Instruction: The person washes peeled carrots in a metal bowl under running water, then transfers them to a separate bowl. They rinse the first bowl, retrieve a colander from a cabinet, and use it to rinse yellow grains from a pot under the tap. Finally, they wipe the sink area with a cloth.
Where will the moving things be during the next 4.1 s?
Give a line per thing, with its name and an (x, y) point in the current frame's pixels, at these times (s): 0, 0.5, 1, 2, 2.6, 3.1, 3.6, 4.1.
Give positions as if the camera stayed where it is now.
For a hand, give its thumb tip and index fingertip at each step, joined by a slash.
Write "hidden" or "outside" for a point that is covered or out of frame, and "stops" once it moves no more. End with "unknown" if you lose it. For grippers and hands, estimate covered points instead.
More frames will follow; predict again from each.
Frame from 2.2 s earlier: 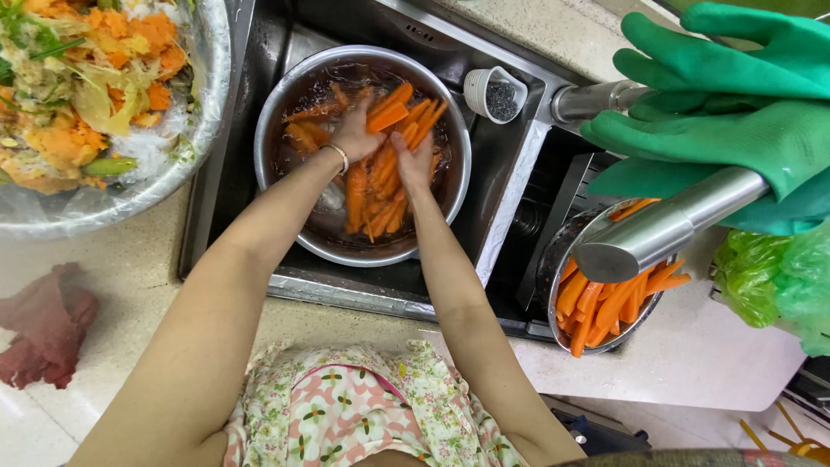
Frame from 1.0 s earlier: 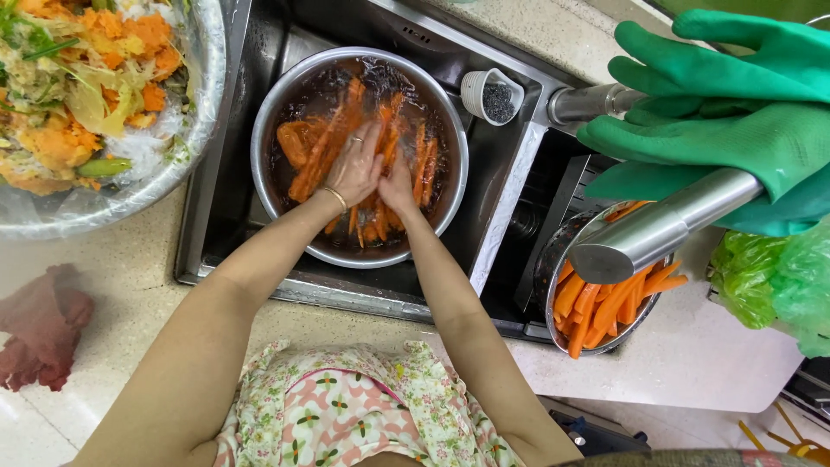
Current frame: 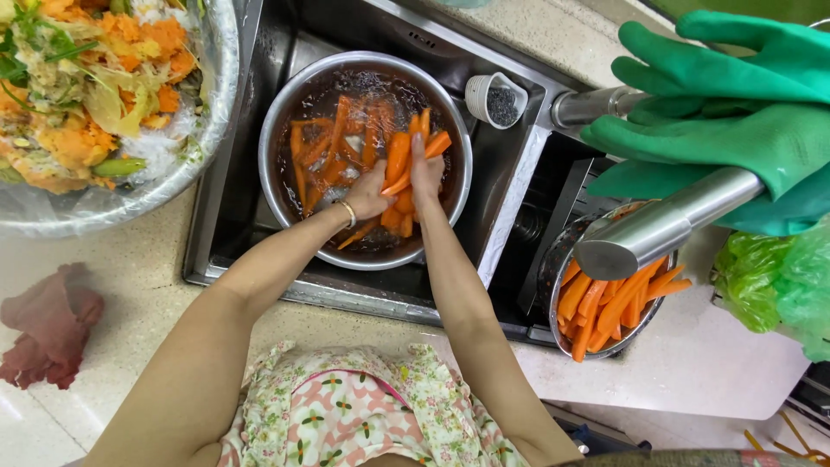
bunch of peeled carrots: (409, 162) (396, 151) (380, 154) (399, 139) (677, 311) (654, 308) (630, 296) (627, 288)
left hand: (395, 191)/(389, 149) (378, 174)/(383, 148) (361, 180)/(358, 149) (398, 188)/(389, 152) (649, 369)/(677, 316) (662, 342)/(649, 297) (625, 293)/(632, 247) (611, 284)/(618, 239)
right hand: (421, 129)/(420, 137) (412, 147)/(434, 136) (392, 149)/(394, 146) (399, 194)/(426, 158) (631, 347)/(686, 343) (659, 352)/(686, 338) (658, 328)/(673, 320) (699, 293)/(717, 283)

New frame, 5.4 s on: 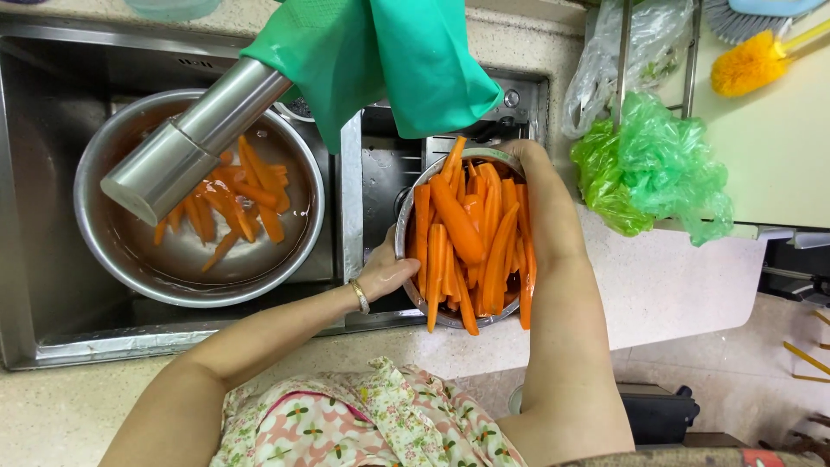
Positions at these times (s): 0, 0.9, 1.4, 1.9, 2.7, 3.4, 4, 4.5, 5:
bunch of peeled carrots: (231, 195) (231, 195) (231, 195) (205, 186) (243, 197) (224, 210) (231, 206) (205, 219) (366, 255)
single peeled carrot: hidden (480, 138) (411, 202) hidden hidden hidden hidden hidden hidden
left hand: (413, 264)/(401, 221) (421, 257)/(414, 216) (390, 256)/(381, 215) (162, 207)/(112, 177) (211, 193)/(197, 162) (210, 181)/(212, 190) (227, 223)/(229, 213) (201, 230)/(210, 218) (360, 277)/(368, 255)
right hand: (476, 154)/(471, 160) (509, 132)/(503, 124) (447, 252)/(458, 238) (234, 208)/(255, 169) (241, 192)/(257, 169) (205, 205)/(223, 185) (218, 205)/(242, 196) (190, 221)/(209, 213) (368, 273)/(383, 245)

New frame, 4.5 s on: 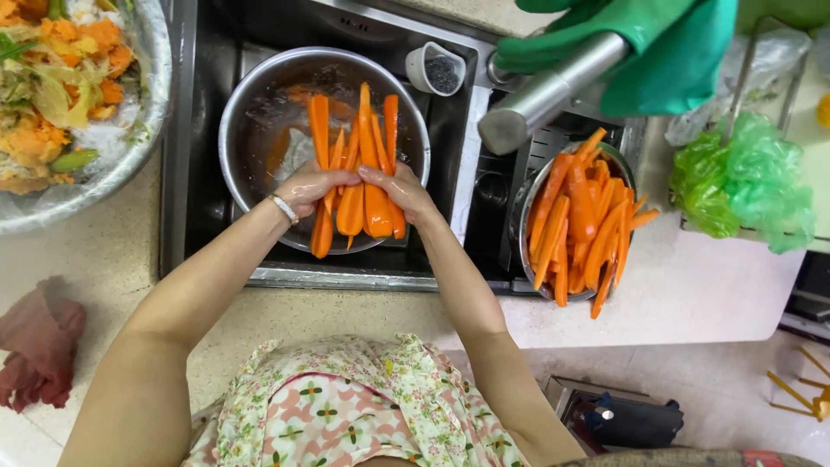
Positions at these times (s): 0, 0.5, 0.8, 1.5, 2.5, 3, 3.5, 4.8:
bunch of peeled carrots: (355, 169) (508, 211) (625, 233) (600, 219) (579, 215) stops
few peeled carrot pieces: hidden (347, 194) (347, 194) (347, 194) (347, 194) (347, 194) (347, 194) (332, 176)
thin carrot slice: hidden hidden hidden hidden (624, 285) (630, 303) (661, 282) hidden
left hand: (356, 178)/(360, 169) (516, 235)/(521, 218) (632, 248)/(624, 219) (619, 231)/(611, 181) (613, 159)/(605, 145) (603, 155)/(594, 148) (549, 205)/(552, 183) (320, 189)/(317, 172)
right hand: (362, 167)/(361, 164) (530, 232)/(531, 211) (648, 251)/(646, 231) (655, 234)/(645, 233) (627, 310)/(641, 291) (627, 343)/(639, 327) (637, 319)/(652, 305) (346, 171)/(337, 149)

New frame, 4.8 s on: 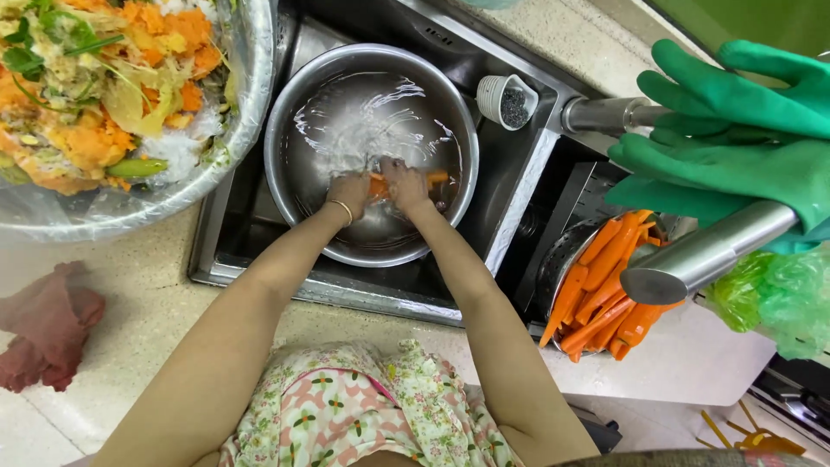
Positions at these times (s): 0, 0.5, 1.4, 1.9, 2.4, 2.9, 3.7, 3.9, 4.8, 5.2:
few peeled carrot pieces: (412, 182) (382, 177) (484, 238) (708, 345) (739, 363) (697, 325) (669, 308) stops
few peeled carrot pieces: (373, 188) (356, 212) (364, 232) (620, 312) (670, 292) (656, 305) (630, 294) stops
left hand: (362, 204)/(361, 184) (360, 176)/(353, 184) (387, 238)/(372, 243) (644, 319)/(628, 322) (686, 320)/(660, 317) (675, 339)/(655, 326) (536, 271)/(546, 249) (452, 257)/(453, 236) (400, 298)/(399, 265) (390, 285)/(388, 277)
right hand: (393, 191)/(389, 167) (380, 187)/(390, 177) (463, 247)/(465, 222) (667, 348)/(729, 357) (698, 373)/(726, 350) (708, 361)/(737, 348) (709, 392)/(718, 384) (592, 359)/(595, 350) (459, 345)/(460, 332) (456, 338)/(457, 325)

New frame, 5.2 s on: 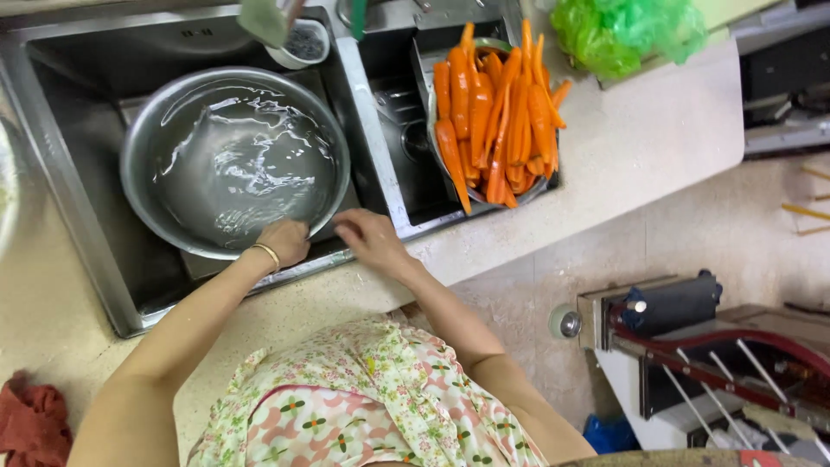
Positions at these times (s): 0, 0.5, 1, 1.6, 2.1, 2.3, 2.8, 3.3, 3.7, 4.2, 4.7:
large steel bowl: (235, 162) (265, 191) (243, 130) (281, 140) (264, 111) (279, 161) (279, 152) (283, 125) (249, 110) (251, 197) (431, 279)
faucet lever: (422, 1) (422, 1) (431, 6) outside outside outside outside outside outside outside hidden
left hand: (301, 239)/(299, 236) (294, 175)/(293, 184) (225, 129)/(237, 153) (259, 185)/(268, 196) (255, 187)/(257, 202) (323, 251)/(321, 250) (317, 30)/(314, 12) (201, 178)/(181, 143) (172, 188)/(133, 104) (229, 281)/(268, 256) (327, 284)/(321, 267)
right hand: (339, 226)/(336, 216) (372, 55)/(381, 24) (402, 25)/outside outside/(286, 17) (357, 87)/(336, 97) (355, 66)/(352, 41) (396, 153)/(382, 87) (424, 121)/(418, 78) (431, 2)/outside (385, 178)/(386, 112) (486, 282)/(523, 265)

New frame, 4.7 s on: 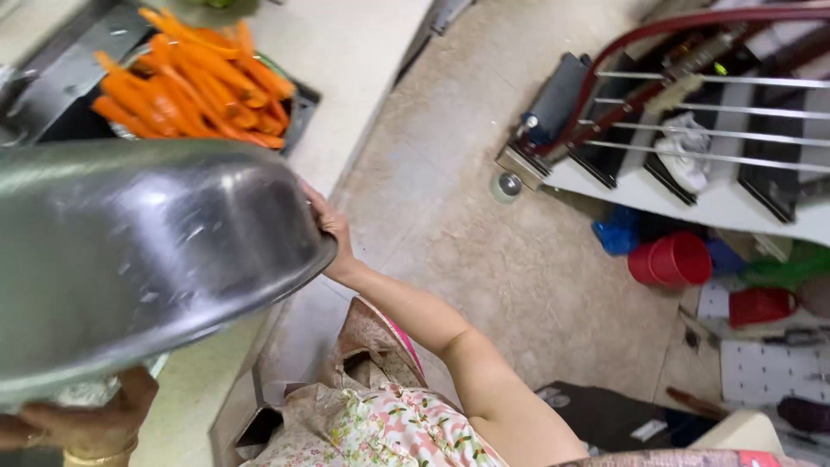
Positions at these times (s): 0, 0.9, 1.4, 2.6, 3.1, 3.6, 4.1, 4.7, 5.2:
large steel bowl: (149, 259) (668, 288) (722, 283) (744, 261) hidden hidden hidden hidden hidden
gray cabinet door: hidden hidden hidden hidden hidden outside outside (593, 451) (614, 441)
left hand: (135, 346)/(69, 339) (592, 207)/(598, 181) (720, 233)/(730, 220) (709, 249)/(711, 243) (718, 339)/(722, 351) (632, 437)/(619, 441) outside (564, 435)/(558, 431) (590, 404)/(591, 404)
right hand: (291, 220)/(298, 181) (625, 320)/(618, 318) (686, 307)/(679, 304) (703, 280)/(699, 280) (642, 391)/(636, 393) outside outside (439, 464)/(437, 462) (492, 434)/(493, 445)

